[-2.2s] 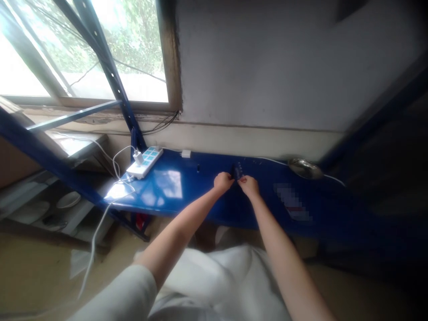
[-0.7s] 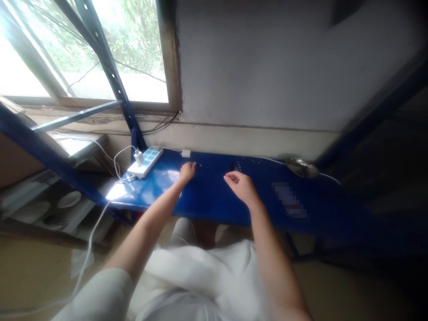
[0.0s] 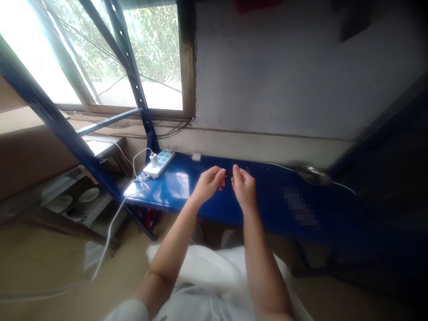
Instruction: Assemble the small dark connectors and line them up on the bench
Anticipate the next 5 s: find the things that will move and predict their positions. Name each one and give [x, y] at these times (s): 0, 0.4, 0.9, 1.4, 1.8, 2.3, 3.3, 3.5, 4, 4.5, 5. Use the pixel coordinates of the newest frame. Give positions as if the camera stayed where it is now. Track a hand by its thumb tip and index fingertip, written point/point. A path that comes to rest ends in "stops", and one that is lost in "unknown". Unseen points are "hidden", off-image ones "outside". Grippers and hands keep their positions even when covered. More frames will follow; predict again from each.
small dark connector: [225, 173] [221, 170] [219, 170] [217, 170] [217, 172] [218, 158] [238, 186] [239, 186] [241, 184] [234, 180] [229, 171]
small silver connector insert: hidden hidden hidden [224, 167] [221, 167] [231, 161] [248, 188] [248, 188] [248, 189] [246, 188] [235, 173]
left hand: [225, 171]/[223, 180] [221, 168]/[219, 176] [217, 166]/[214, 181] [216, 168]/[214, 170] [217, 169]/[214, 169] [222, 160]/[218, 162] [238, 189]/[237, 187] [239, 189]/[236, 188] [237, 189]/[242, 182] [232, 181]/[232, 179] [229, 169]/[228, 168]
right hand: [235, 167]/[234, 181] [230, 168]/[231, 181] [228, 169]/[228, 181] [231, 170]/[230, 171] [221, 173]/[221, 173] [231, 167]/[231, 167] [248, 190]/[248, 191] [248, 191]/[248, 191] [248, 191]/[248, 190] [246, 189]/[246, 190] [235, 178]/[235, 179]

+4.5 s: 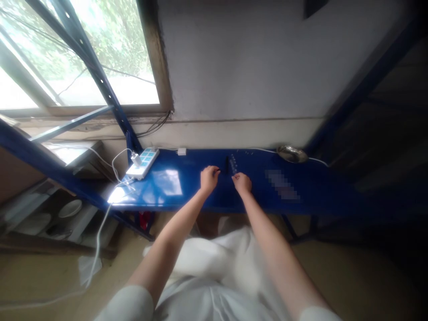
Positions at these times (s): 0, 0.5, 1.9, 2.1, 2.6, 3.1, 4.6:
small dark connector: [221, 170] [213, 161] [212, 163] [192, 164] [188, 164] stops
small silver connector insert: [233, 176] [220, 163] [214, 163] hidden hidden hidden hidden
small silver connector insert: hidden hidden hidden hidden hidden [236, 166] [226, 166]
left hand: [219, 171]/[219, 170] [213, 160]/[213, 159] [209, 163]/[207, 165] [194, 164]/[193, 166] [190, 167]/[188, 168] [194, 164]/[187, 160] [212, 161]/[211, 161]
right hand: [233, 177]/[233, 178] [221, 168]/[221, 169] [216, 166]/[214, 164] [220, 167]/[218, 165] [226, 164]/[224, 163] [238, 167]/[236, 165] [227, 169]/[226, 171]

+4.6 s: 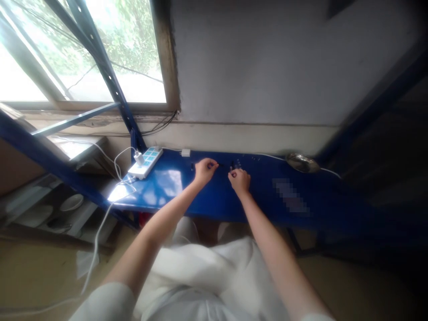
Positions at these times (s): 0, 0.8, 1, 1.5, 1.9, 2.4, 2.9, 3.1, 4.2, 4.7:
small dark connector: [217, 165] [215, 166] [217, 168] [220, 171] [219, 167] [201, 165] [196, 167] stops
small silver connector insert: [231, 171] [221, 169] [221, 169] [221, 172] hidden hidden hidden hidden hidden hidden
left hand: [217, 165]/[216, 165] [213, 168]/[218, 161] [213, 171]/[221, 163] [213, 177]/[223, 165] [219, 166]/[221, 163] [202, 161]/[203, 161] [197, 163]/[198, 164] [196, 163]/[198, 164] [196, 164]/[198, 162] [225, 177]/[233, 166]
right hand: [232, 174]/[231, 176] [223, 173]/[222, 176] [222, 173]/[222, 175] [220, 173]/[222, 175] [220, 174]/[222, 176] [228, 171]/[228, 168] [230, 172]/[229, 170] [230, 173]/[229, 170] [236, 173]/[234, 172] [242, 175]/[242, 174]

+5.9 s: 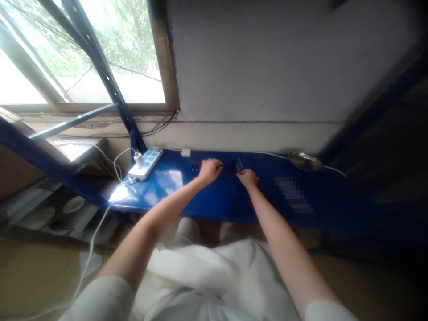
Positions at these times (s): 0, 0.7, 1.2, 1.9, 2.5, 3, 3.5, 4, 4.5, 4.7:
small dark connector: [223, 166] [218, 165] [218, 165] [221, 167] [218, 166] [202, 167] stops
small silver connector insert: [239, 172] [225, 167] [224, 168] [224, 169] hidden hidden hidden hidden hidden hidden
left hand: [221, 167]/[223, 166] [217, 164]/[218, 163] [217, 164]/[217, 163] [220, 166]/[221, 165] [217, 163]/[218, 162] [203, 163]/[204, 163] [201, 163]/[202, 163] [202, 163]/[202, 161] [231, 172]/[236, 165] [231, 174]/[237, 164]
right hand: [238, 175]/[240, 174] [225, 173]/[225, 174] [224, 175]/[225, 176] [226, 174]/[225, 175] [223, 172]/[224, 170] [235, 174]/[232, 172] [236, 175]/[234, 174] [239, 175]/[237, 174] stops

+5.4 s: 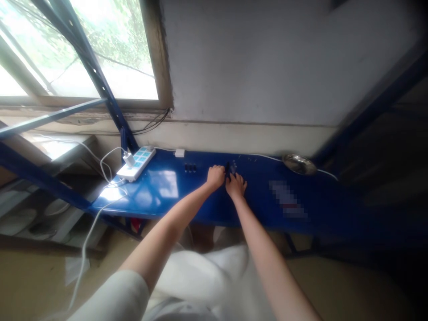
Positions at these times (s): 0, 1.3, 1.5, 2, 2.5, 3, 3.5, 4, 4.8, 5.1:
small dark connector: [225, 169] [215, 167] [216, 167] [219, 171] [202, 166] [199, 168] stops
small silver connector insert: [233, 172] [222, 171] [220, 172] [220, 173] hidden hidden hidden hidden hidden hidden
left hand: [224, 173]/[224, 173] [215, 166]/[215, 165] [215, 166]/[217, 166] [218, 171]/[219, 170] [201, 164]/[203, 163] [197, 165]/[199, 165] [197, 165]/[199, 165] [197, 166]/[199, 164] [225, 174]/[230, 165] [224, 173]/[224, 172]
right hand: [228, 178]/[229, 174] [223, 179]/[219, 175] [223, 179]/[218, 175] [222, 179]/[218, 175] [222, 180]/[218, 177] [223, 179]/[219, 177] [223, 179]/[220, 176] [224, 179]/[220, 176] [229, 180]/[228, 175] [227, 179]/[229, 173]

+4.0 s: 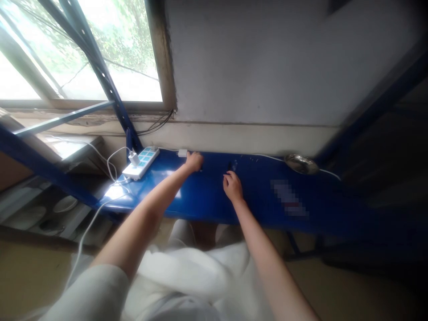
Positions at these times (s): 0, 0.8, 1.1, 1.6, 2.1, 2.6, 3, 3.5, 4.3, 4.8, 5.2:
small dark connector: hidden [231, 166] [228, 168] [218, 177] [215, 172] [210, 171] [209, 172] [210, 172] [217, 172] [209, 166] [206, 167]
small silver connector insert: hidden hidden hidden [234, 169] [232, 168] [217, 168] [216, 168] [217, 169] [220, 172] hidden hidden
left hand: [200, 165]/[202, 164] [227, 174]/[232, 165] [226, 172]/[226, 171] [217, 177]/[217, 176] [214, 175]/[214, 173] [209, 174]/[209, 173] [208, 174]/[207, 172] [208, 173]/[208, 171] [215, 173]/[217, 170] [210, 163]/[210, 163] [209, 162]/[207, 163]
right hand: [226, 178]/[222, 176] [231, 179]/[230, 174] [229, 178]/[231, 172] [228, 174]/[232, 170] [230, 175]/[229, 171] [220, 177]/[217, 173] stops

